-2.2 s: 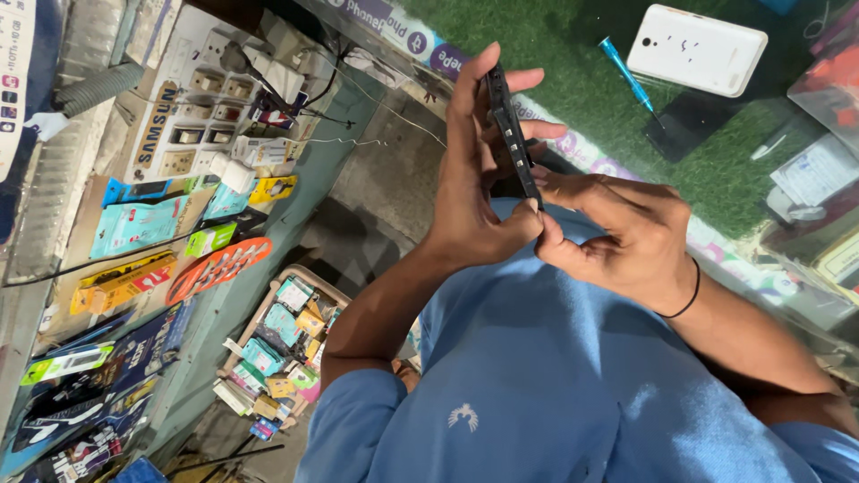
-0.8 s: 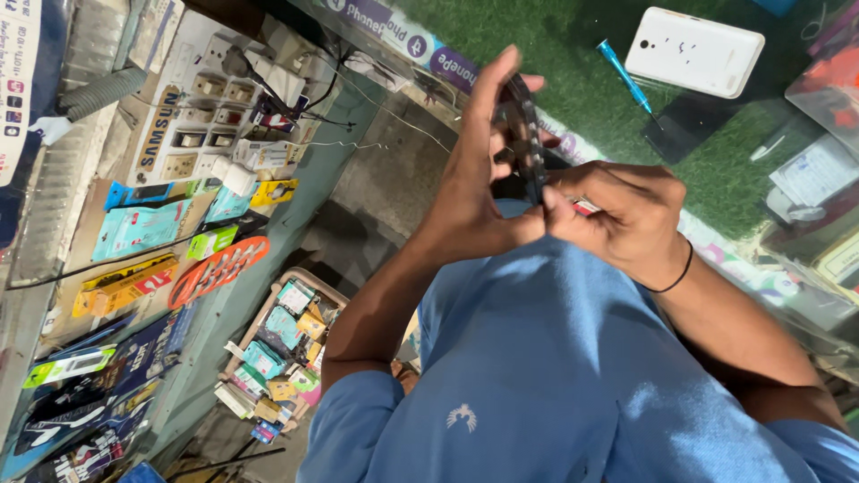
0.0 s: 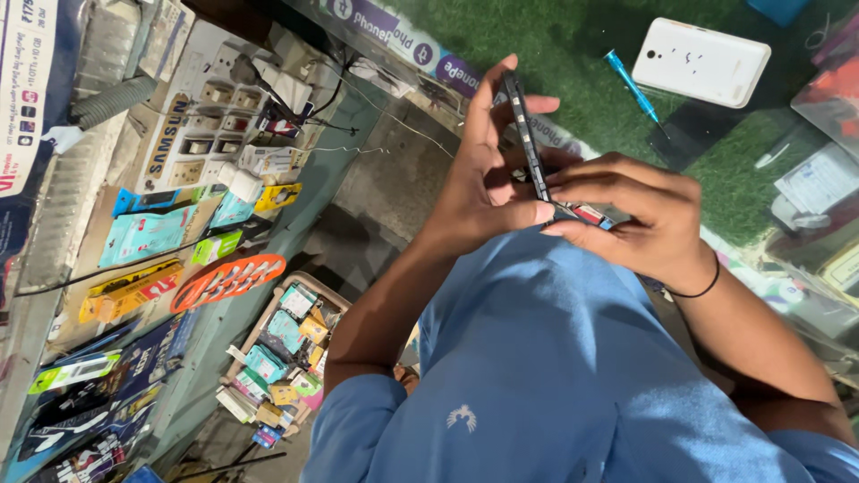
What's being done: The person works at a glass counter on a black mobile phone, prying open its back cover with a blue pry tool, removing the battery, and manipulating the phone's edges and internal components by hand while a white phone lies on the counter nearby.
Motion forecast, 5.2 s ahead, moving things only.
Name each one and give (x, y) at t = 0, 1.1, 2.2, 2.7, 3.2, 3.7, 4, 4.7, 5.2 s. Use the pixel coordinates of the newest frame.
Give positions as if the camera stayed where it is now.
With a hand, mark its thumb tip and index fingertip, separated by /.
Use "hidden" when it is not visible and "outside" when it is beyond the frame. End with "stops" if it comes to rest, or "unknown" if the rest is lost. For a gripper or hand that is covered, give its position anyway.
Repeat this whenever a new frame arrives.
black mobile phone: (526, 140) (520, 137) (573, 208) (579, 223) (554, 260) (552, 268) (553, 270) (556, 275) (546, 273)
left hand: (544, 207)/(502, 62) (541, 192)/(484, 78) (559, 282)/(568, 120) (561, 309)/(585, 147) (548, 332)/(569, 190) (536, 333)/(565, 201) (533, 336)/(570, 205) (531, 342)/(580, 217) (526, 332)/(576, 218)
right hand: (551, 229)/(560, 188) (562, 201)/(560, 180) (593, 277)/(596, 279) (597, 289)/(597, 295) (573, 318)/(566, 321) (564, 328)/(552, 325) (560, 326)/(545, 324) (561, 344)/(547, 332) (560, 324)/(539, 322)

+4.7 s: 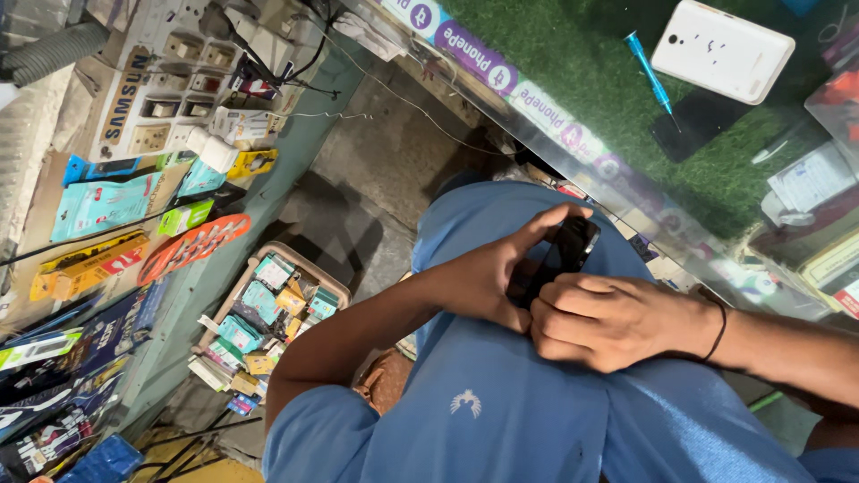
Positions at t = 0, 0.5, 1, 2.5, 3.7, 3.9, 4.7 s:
black mobile phone: (556, 266) (546, 264) (537, 273) (527, 260) (492, 272) (495, 272) (493, 260)
left hand: (528, 330)/(581, 209) (523, 320)/(577, 209) (517, 323)/(561, 232) (518, 273)/(532, 216) (463, 275)/(519, 244) (464, 253)/(516, 236) (455, 227)/(521, 251)
right hand: (558, 333)/(546, 322) (557, 314)/(538, 312) (524, 330)/(524, 321) (526, 316)/(534, 311) (463, 279)/(503, 259) (478, 260)/(500, 253) (543, 214)/(544, 213)

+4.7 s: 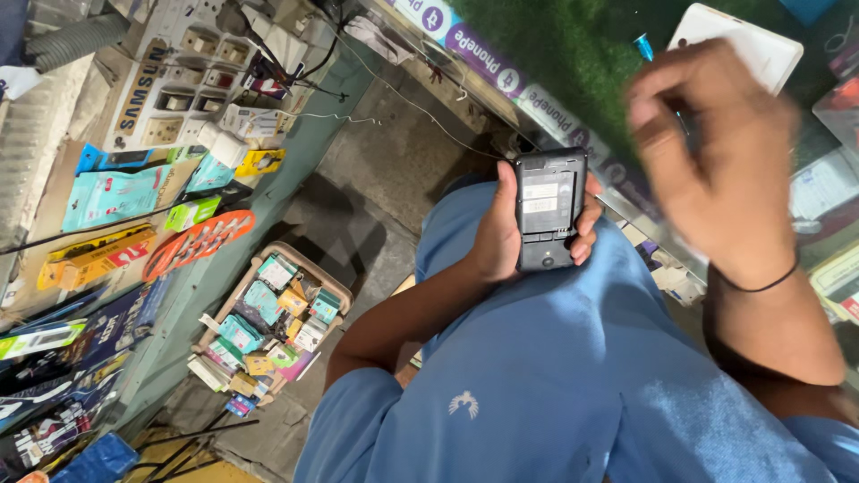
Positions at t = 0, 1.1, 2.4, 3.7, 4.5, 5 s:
black mobile phone: (550, 211) (577, 223) (577, 207) (581, 187) (585, 173) (587, 163)
blue precision screwdriver: (647, 51) (767, 172) (666, 171) (675, 117) (671, 92) (689, 67)
left hand: (496, 161)/(593, 197) (515, 166)/(632, 154) (529, 140)/(629, 143) (539, 119)/(628, 151) (546, 102)/(627, 145) (552, 93)/(631, 134)
right hand: (655, 115)/(656, 114) (787, 156)/(850, 117) (621, 187)/(708, 161) (630, 153)/(730, 95) (627, 124)/(734, 64) (658, 95)/(762, 45)

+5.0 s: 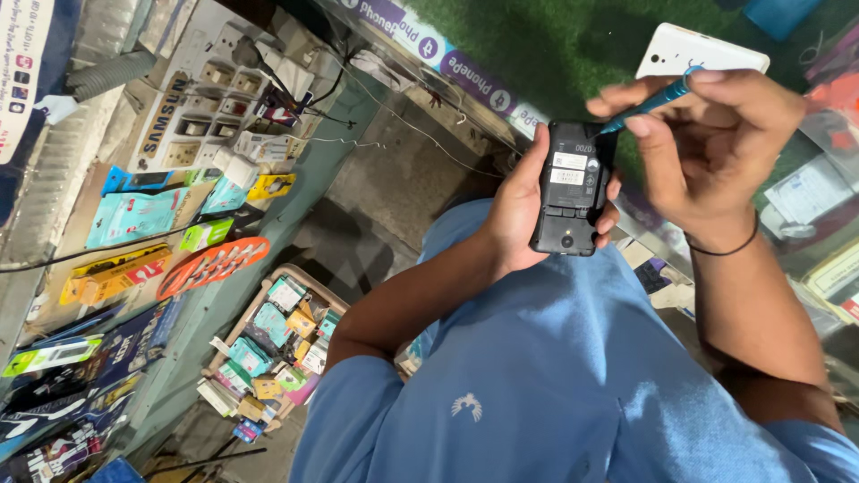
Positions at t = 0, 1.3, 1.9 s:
black mobile phone: (572, 188) (628, 89) (680, 29)
blue precision screwdriver: (650, 103) (816, 86) outside
left hand: (536, 126)/(609, 160) (636, 51)/(665, 35) (686, 51)/outside
right hand: (627, 127)/(706, 85) (836, 81)/(858, 86) outside

